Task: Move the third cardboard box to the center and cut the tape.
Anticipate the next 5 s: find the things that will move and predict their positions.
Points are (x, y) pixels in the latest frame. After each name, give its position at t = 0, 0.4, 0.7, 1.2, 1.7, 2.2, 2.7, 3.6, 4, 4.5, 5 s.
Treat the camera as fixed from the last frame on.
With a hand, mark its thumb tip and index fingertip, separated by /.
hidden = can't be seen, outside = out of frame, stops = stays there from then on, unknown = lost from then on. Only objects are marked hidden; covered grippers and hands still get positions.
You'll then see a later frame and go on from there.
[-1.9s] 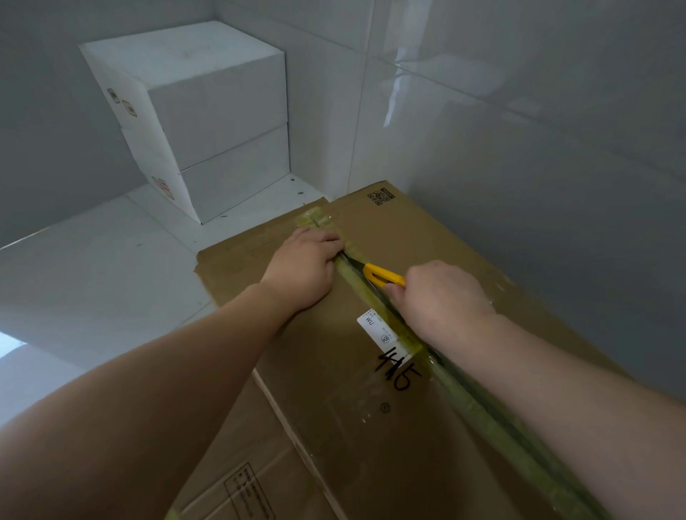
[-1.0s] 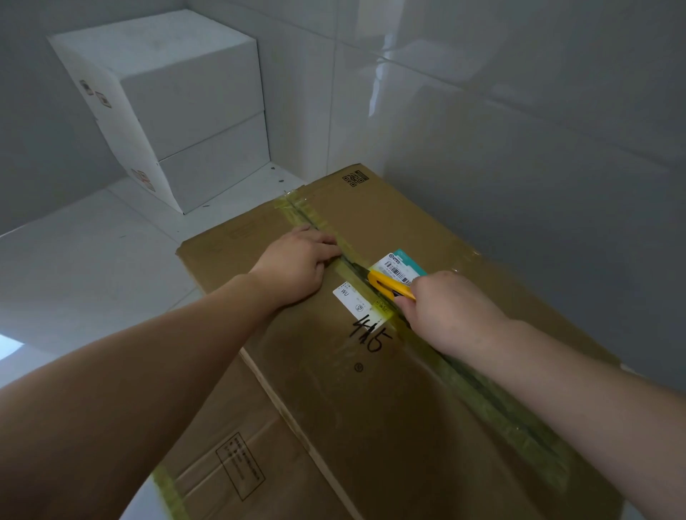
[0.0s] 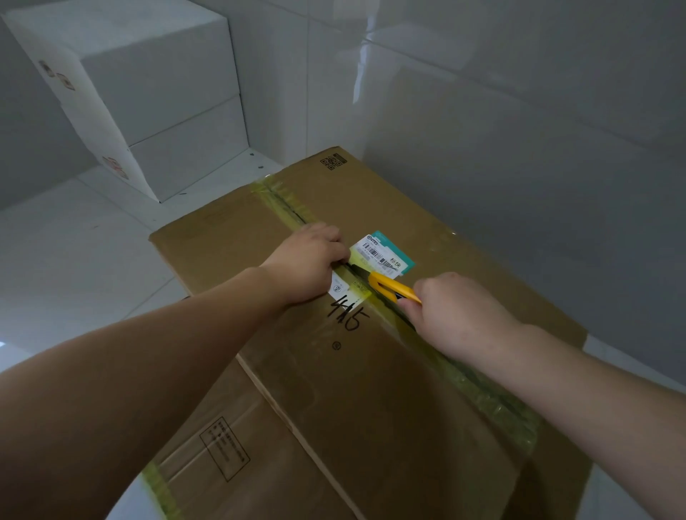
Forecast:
yellow utility knife: (399, 289) (416, 309) (442, 333) (472, 359) (501, 381) (508, 391) (521, 403) (582, 460) (628, 494) outside outside
left hand: (323, 258)/(345, 254) (327, 266)/(352, 257) (336, 276)/(359, 268) (357, 299)/(383, 296) (376, 317)/(403, 314) (386, 327)/(411, 326) (390, 330)/(413, 330) (441, 367)/(451, 359) (442, 366)/(446, 360) (438, 365)/(445, 363) (439, 368)/(449, 368)
right hand: (397, 292)/(424, 309) (415, 312)/(442, 329) (439, 337)/(467, 353) (472, 367)/(504, 382) (501, 392)/(537, 409) (508, 400)/(545, 422) (525, 415)/(559, 435) (588, 476)/(622, 494) (634, 512)/outside outside outside

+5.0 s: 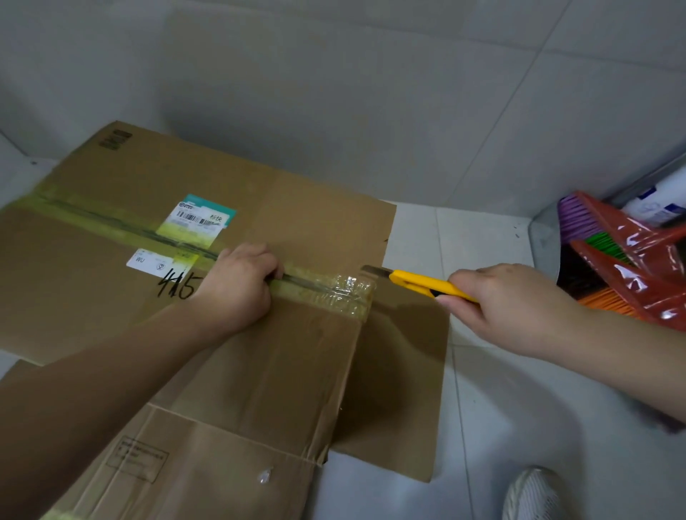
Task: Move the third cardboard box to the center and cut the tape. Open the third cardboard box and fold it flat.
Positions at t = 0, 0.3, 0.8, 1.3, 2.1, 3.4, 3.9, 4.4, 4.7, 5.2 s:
yellow utility knife: (429, 284) (411, 270) (324, 271) (322, 276) (419, 312) (438, 200) (468, 226) (441, 229) stops
large cardboard box with teal label: (195, 266) (195, 266) (195, 266) (195, 266) (195, 266) (195, 266) (195, 266) (195, 266) (195, 266) (194, 286)
left hand: (255, 284)/(275, 280) (268, 285)/(279, 278) (236, 275)/(249, 266) (237, 276)/(248, 266) (246, 273)/(251, 269) (358, 212)/(368, 197) (421, 218)/(421, 207) (352, 195)/(356, 191) (270, 273)/(292, 263) (260, 298)/(279, 286)
right hand: (436, 299)/(461, 298) (413, 282)/(426, 282) (338, 279)/(358, 284) (338, 283)/(361, 289) (439, 325)/(446, 322) (448, 230)/(438, 219) (461, 237)/(464, 243) (436, 199)/(435, 194) (316, 228)/(307, 204) (287, 315)/(270, 250)

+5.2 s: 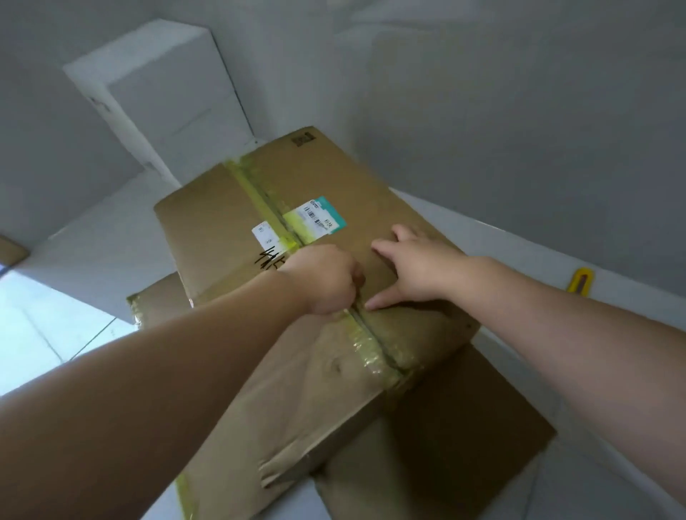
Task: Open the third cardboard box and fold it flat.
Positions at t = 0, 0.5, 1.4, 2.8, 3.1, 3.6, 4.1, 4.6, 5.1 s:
large cardboard box with teal label: (311, 257) (293, 302) (302, 299) (288, 293) (289, 295) (278, 302) (260, 307) (243, 329) (266, 370)
left hand: (348, 282)/(370, 280) (295, 306)/(279, 320) (266, 311)/(257, 324) (140, 326)/(135, 263) (146, 359)/(142, 295) (124, 364)/(132, 317) (158, 341)/(172, 334) (176, 268)/(171, 276) (249, 381)/(237, 374)
right hand: (364, 306)/(376, 248) (327, 335)/(354, 254) (327, 324)/(311, 307) (399, 246)/(394, 205) (366, 275)/(374, 230) (332, 295)/(354, 244) (277, 297)/(318, 295) (260, 287)/(313, 294) outside/(295, 413)

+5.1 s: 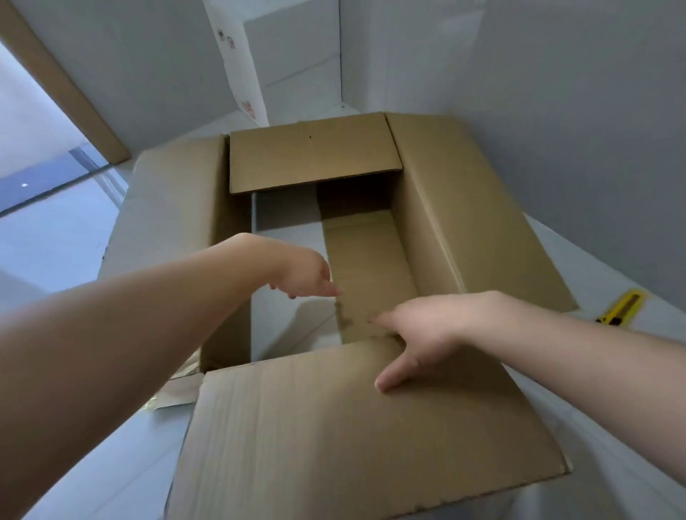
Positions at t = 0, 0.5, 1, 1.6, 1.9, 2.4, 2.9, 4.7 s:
large cardboard box with teal label: (343, 295) (330, 299) (314, 261) (297, 217) (296, 226) (317, 242) (319, 256) (306, 213)
left hand: (347, 290)/(326, 287) (316, 276)/(303, 271) (248, 221)/(250, 198) (232, 218)/(215, 172) (235, 218)/(219, 170) (235, 219)/(223, 175) (188, 233)/(160, 223) (147, 56)/(151, 66)
right hand: (374, 392)/(372, 329) (343, 339)/(360, 320) (303, 233)/(312, 201) (270, 111)/(292, 67) (283, 142)/(306, 119) (386, 178)/(408, 149) (461, 204)/(503, 217) (474, 166)/(505, 149)

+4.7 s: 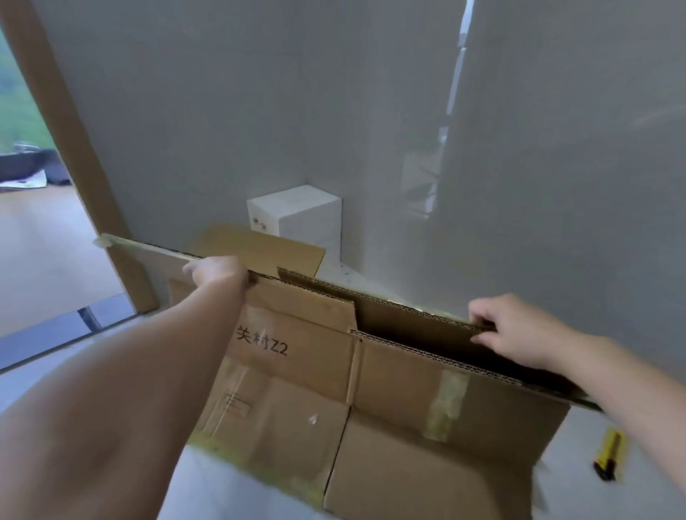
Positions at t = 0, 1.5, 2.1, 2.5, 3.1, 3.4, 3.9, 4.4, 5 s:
large cardboard box with teal label: (354, 370) (375, 373) (391, 223) (368, 382) (339, 470) (340, 463) (331, 429) (328, 412) (329, 429)
left hand: (243, 259)/(243, 265) (344, 301)/(337, 302) (315, 210)/(310, 205) (304, 347)/(299, 330) (198, 425)/(211, 423) (265, 443)/(248, 417) (278, 443)/(255, 415) (306, 366)/(294, 348) (307, 379)/(299, 361)
right hand: (470, 339)/(488, 333) (455, 355)/(461, 344) (489, 236)/(490, 240) (453, 414)/(449, 403) (325, 513)/outside outside/(325, 502) (324, 496)/(331, 470) (340, 457)/(349, 427) (366, 407)/(385, 384)

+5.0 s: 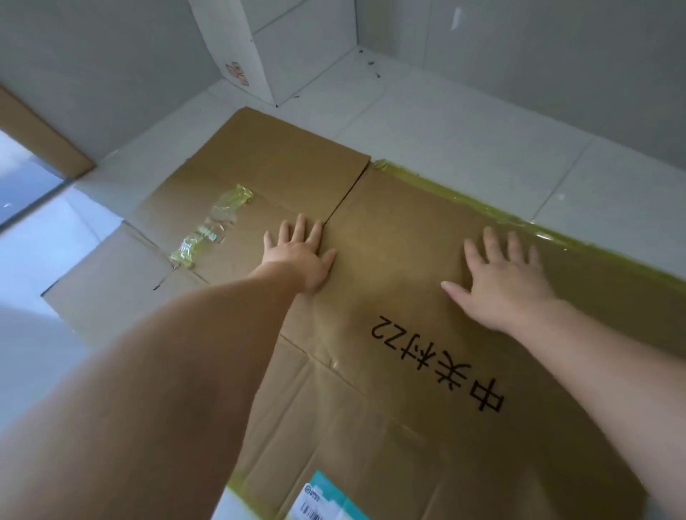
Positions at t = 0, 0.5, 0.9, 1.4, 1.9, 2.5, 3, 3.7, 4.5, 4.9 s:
large cardboard box with teal label: (391, 332) (376, 325) (387, 360) stops
left hand: (335, 245)/(318, 217) (326, 281)/(307, 247) (311, 285)/(297, 248) outside outside outside outside unknown
right hand: (440, 279)/(465, 236) (405, 275)/(419, 232) (402, 332)/(411, 285) (257, 460)/(272, 374) outside/(215, 439) outside outside unknown

